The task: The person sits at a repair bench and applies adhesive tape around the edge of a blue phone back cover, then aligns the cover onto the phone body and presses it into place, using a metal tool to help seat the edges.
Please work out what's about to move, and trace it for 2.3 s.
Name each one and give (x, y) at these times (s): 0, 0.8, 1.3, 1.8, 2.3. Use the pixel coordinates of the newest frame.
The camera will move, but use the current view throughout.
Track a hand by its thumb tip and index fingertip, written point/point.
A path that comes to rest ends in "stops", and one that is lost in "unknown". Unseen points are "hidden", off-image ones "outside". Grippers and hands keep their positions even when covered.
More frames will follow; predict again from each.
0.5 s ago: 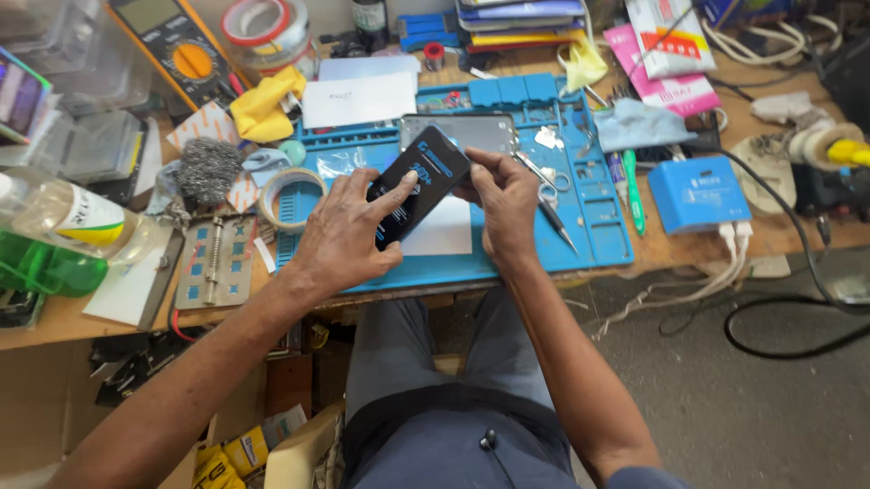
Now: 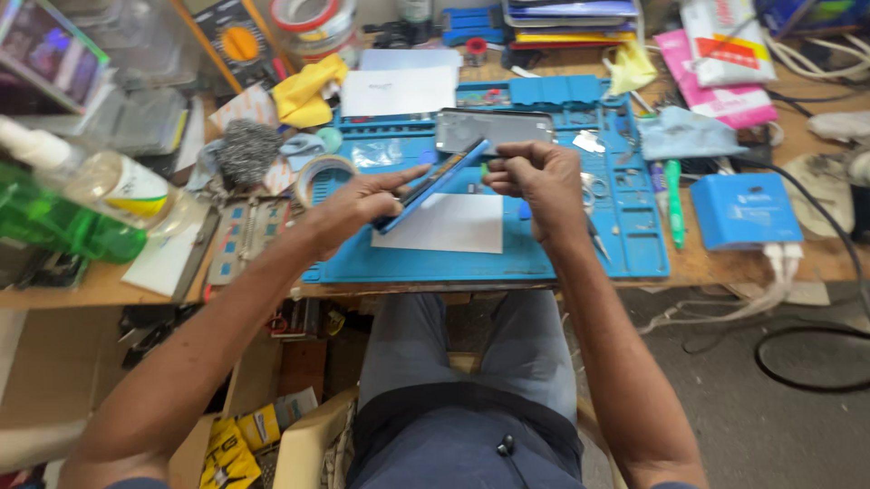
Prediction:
blue phone with black printed screen protector: (434, 187) (428, 200) (418, 205) stops
left hand: (399, 212)/(430, 163) (369, 228)/(416, 171) (360, 196)/(416, 177) (360, 200)/(419, 184) (351, 204)/(416, 181)
right hand: (505, 158)/(493, 150) (490, 181)/(472, 157) (478, 207)/(459, 191) (474, 222)/(451, 197) (467, 226)/(457, 199)

